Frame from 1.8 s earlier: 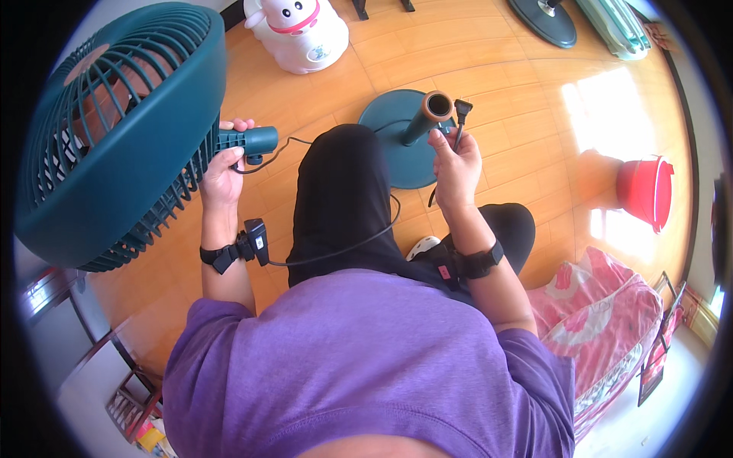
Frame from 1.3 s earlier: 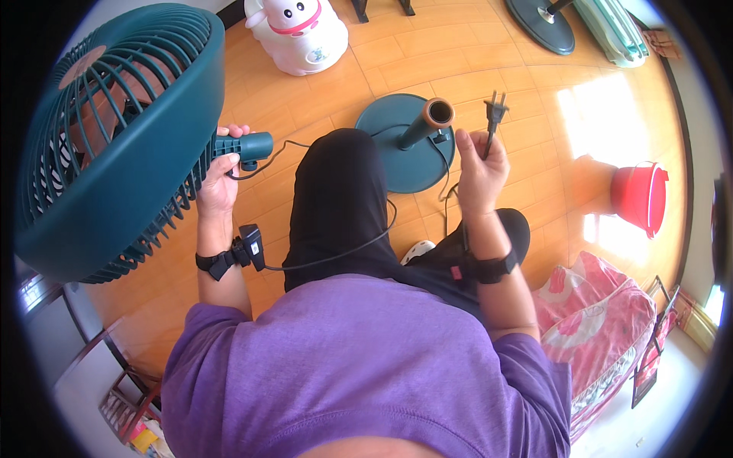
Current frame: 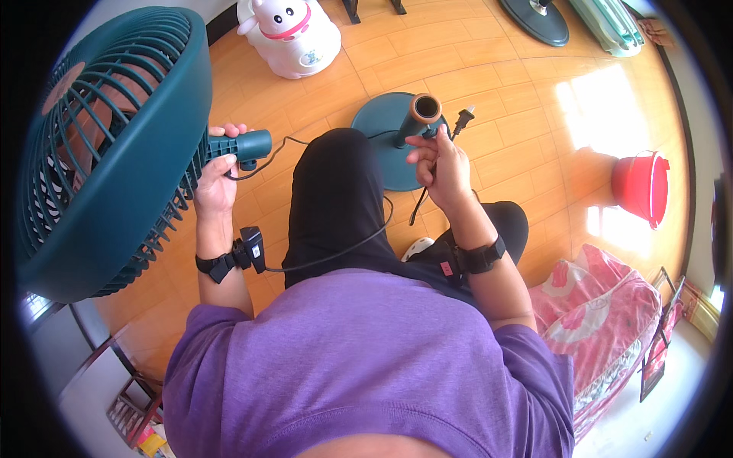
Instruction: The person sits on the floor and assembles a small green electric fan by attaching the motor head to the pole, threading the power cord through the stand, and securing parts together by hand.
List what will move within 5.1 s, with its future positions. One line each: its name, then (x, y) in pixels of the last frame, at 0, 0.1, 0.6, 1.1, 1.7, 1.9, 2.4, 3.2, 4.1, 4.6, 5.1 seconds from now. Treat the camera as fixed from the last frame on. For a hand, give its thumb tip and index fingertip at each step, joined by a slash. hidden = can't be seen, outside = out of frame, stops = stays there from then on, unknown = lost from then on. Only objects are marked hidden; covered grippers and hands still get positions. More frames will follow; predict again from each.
green fan head: (117, 155) (115, 155) (112, 160) (112, 170) (109, 172) (109, 170) (111, 169) (105, 169) (116, 88) hidden hidden
black power plug with cord: (464, 119) (467, 111) (444, 113) (445, 119) (458, 118) (454, 122) (452, 125) (446, 119) (503, 125) (521, 113) (515, 121)
left hand: (229, 162)/(222, 130) (230, 162)/(223, 132) (222, 162)/(214, 134) (223, 161)/(210, 133) (224, 162)/(212, 133) (224, 164)/(212, 134) (224, 162)/(213, 133) (226, 164)/(216, 135) (315, 95)/(325, 46) (378, 153)/(435, 78) (409, 158)/(436, 60)
right hand: (437, 124)/(419, 148) (435, 124)/(425, 144) (430, 130)/(426, 142) (442, 130)/(430, 141) (433, 127)/(435, 133) (444, 126)/(437, 133) (439, 129)/(436, 135) (438, 126)/(429, 132) (484, 143)/(473, 142) (496, 137)/(481, 133) (478, 162)/(464, 150)

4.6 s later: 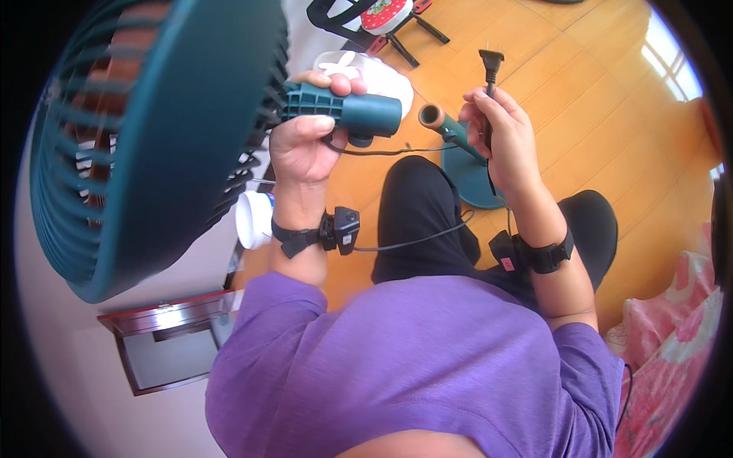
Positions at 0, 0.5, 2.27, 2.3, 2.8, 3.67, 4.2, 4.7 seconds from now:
green fan head: (166, 132) (201, 78) (198, 118) (202, 117) (214, 96) (217, 96) (229, 86) (211, 97)
black power plug with cord: (491, 62) (476, 70) (450, 99) (447, 99) (446, 92) (431, 104) (436, 107) (460, 97)
left hand: (323, 127)/(325, 81) (328, 122)/(318, 74) (321, 153)/(319, 106) (322, 154)/(322, 106) (346, 136)/(352, 90) (349, 120)/(348, 82) (353, 120)/(351, 82) (350, 123)/(346, 87)
right hand: (481, 94)/(470, 97) (449, 116)/(434, 112) (396, 146)/(395, 147) (395, 146)/(395, 148) (405, 137)/(406, 139) (383, 130)/(378, 136) (374, 132)/(368, 123) (419, 131)/(409, 129)

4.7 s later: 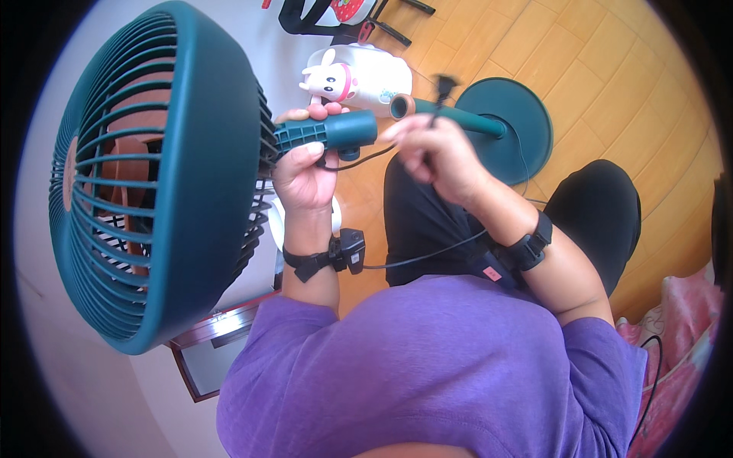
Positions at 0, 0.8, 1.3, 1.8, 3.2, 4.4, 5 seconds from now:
green fan head: (166, 177) (192, 154) (184, 155) (187, 158) (262, 203) (305, 199) (301, 201)
black power plug with cord: (444, 87) (456, 108) (461, 106) (486, 104) (432, 112) (436, 134) (411, 98)
pole locking knob: (433, 130) (411, 139) (418, 142) (435, 128) hidden hidden hidden
left hand: (317, 153)/(303, 114) (334, 139)/(326, 110) (335, 138)/(328, 106) (323, 145)/(315, 115) (331, 200)/(320, 178) (363, 210)/(358, 198) (361, 202)/(357, 192)
right hand: (403, 141)/(392, 140) (416, 124)/(406, 146) (397, 138)/(412, 143) (447, 119)/(435, 117) (459, 111)/(467, 110) (454, 122)/(460, 119) (430, 109)/(442, 104)

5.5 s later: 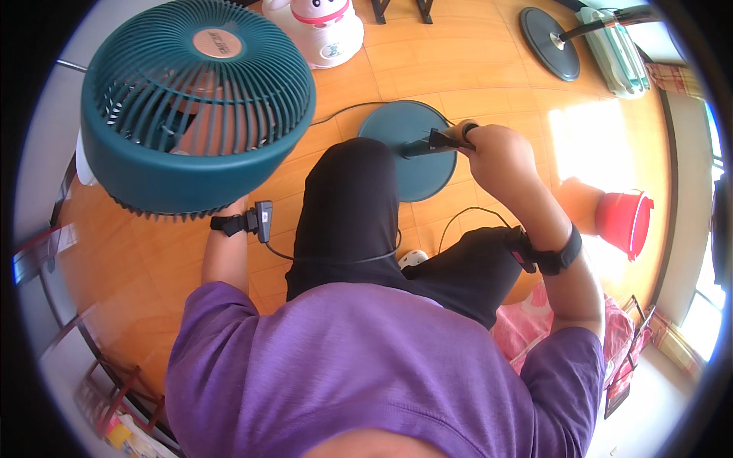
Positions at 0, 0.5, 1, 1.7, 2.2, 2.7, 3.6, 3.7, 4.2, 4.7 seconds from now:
green fan head: (198, 109) (237, 122) (246, 110) (246, 110) (233, 131) (227, 146) (222, 163) (223, 154) stops
black power plug with cord: (440, 140) (437, 148) (444, 153) (445, 153) (452, 152) (460, 150) (455, 140) (449, 139) (537, 130) (453, 121)
left hand: (238, 156)/(237, 143) (260, 155)/(259, 145) (284, 168)/(281, 163) (284, 166)/(280, 167) (283, 169)/(282, 171) (280, 176)/(278, 174) (274, 180)/(279, 186) (264, 186)/(268, 191) (399, 157)/(402, 144) (435, 145)/(434, 135)
right hand: (470, 149)/(470, 146) (468, 159)/(473, 157) (467, 164)/(469, 158) (467, 167)/(474, 165) (467, 168)/(476, 165) (469, 164)/(480, 164) (467, 153)/(479, 155) (462, 151)/(474, 153) (506, 135)/(499, 132) (421, 143)/(434, 124)

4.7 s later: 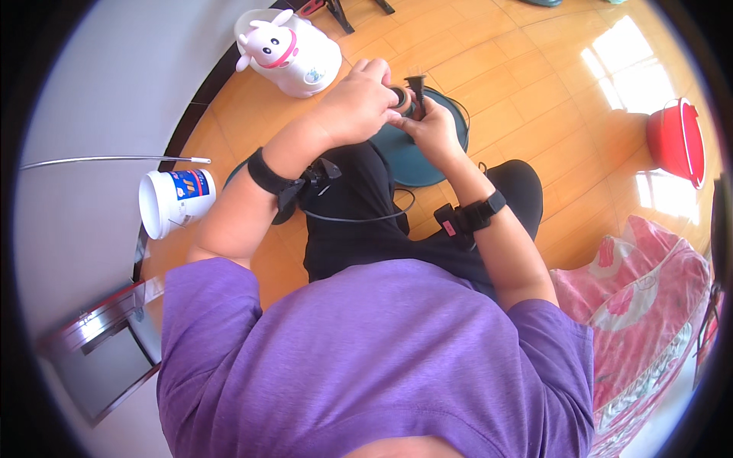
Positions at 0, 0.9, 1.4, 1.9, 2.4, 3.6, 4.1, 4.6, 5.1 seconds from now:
black power plug with cord: (416, 86) (404, 82) (398, 82) stops
green inner extension tube: (396, 97) (390, 93) (389, 92) (388, 92) (388, 92) (377, 89) (385, 88) stops
left hand: (394, 115)/(393, 106) (394, 98)/(386, 96) (394, 97)/(396, 94) (385, 102)/(385, 97) (380, 102)/(377, 95) (376, 41)/(358, 36) (393, 103)/(374, 103) (391, 103)/(382, 95) (390, 96)/(378, 99)

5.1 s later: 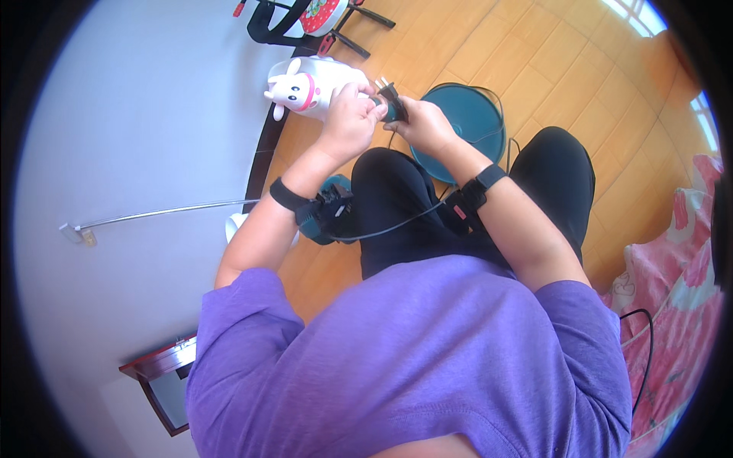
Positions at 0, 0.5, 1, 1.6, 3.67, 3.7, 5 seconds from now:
left hand: (382, 109)/(375, 115) (375, 114)/(372, 113) (371, 111)/(366, 112) (377, 105)/(370, 112) (368, 109)/(361, 100) (367, 110)/(361, 101) (362, 113)/(372, 92)

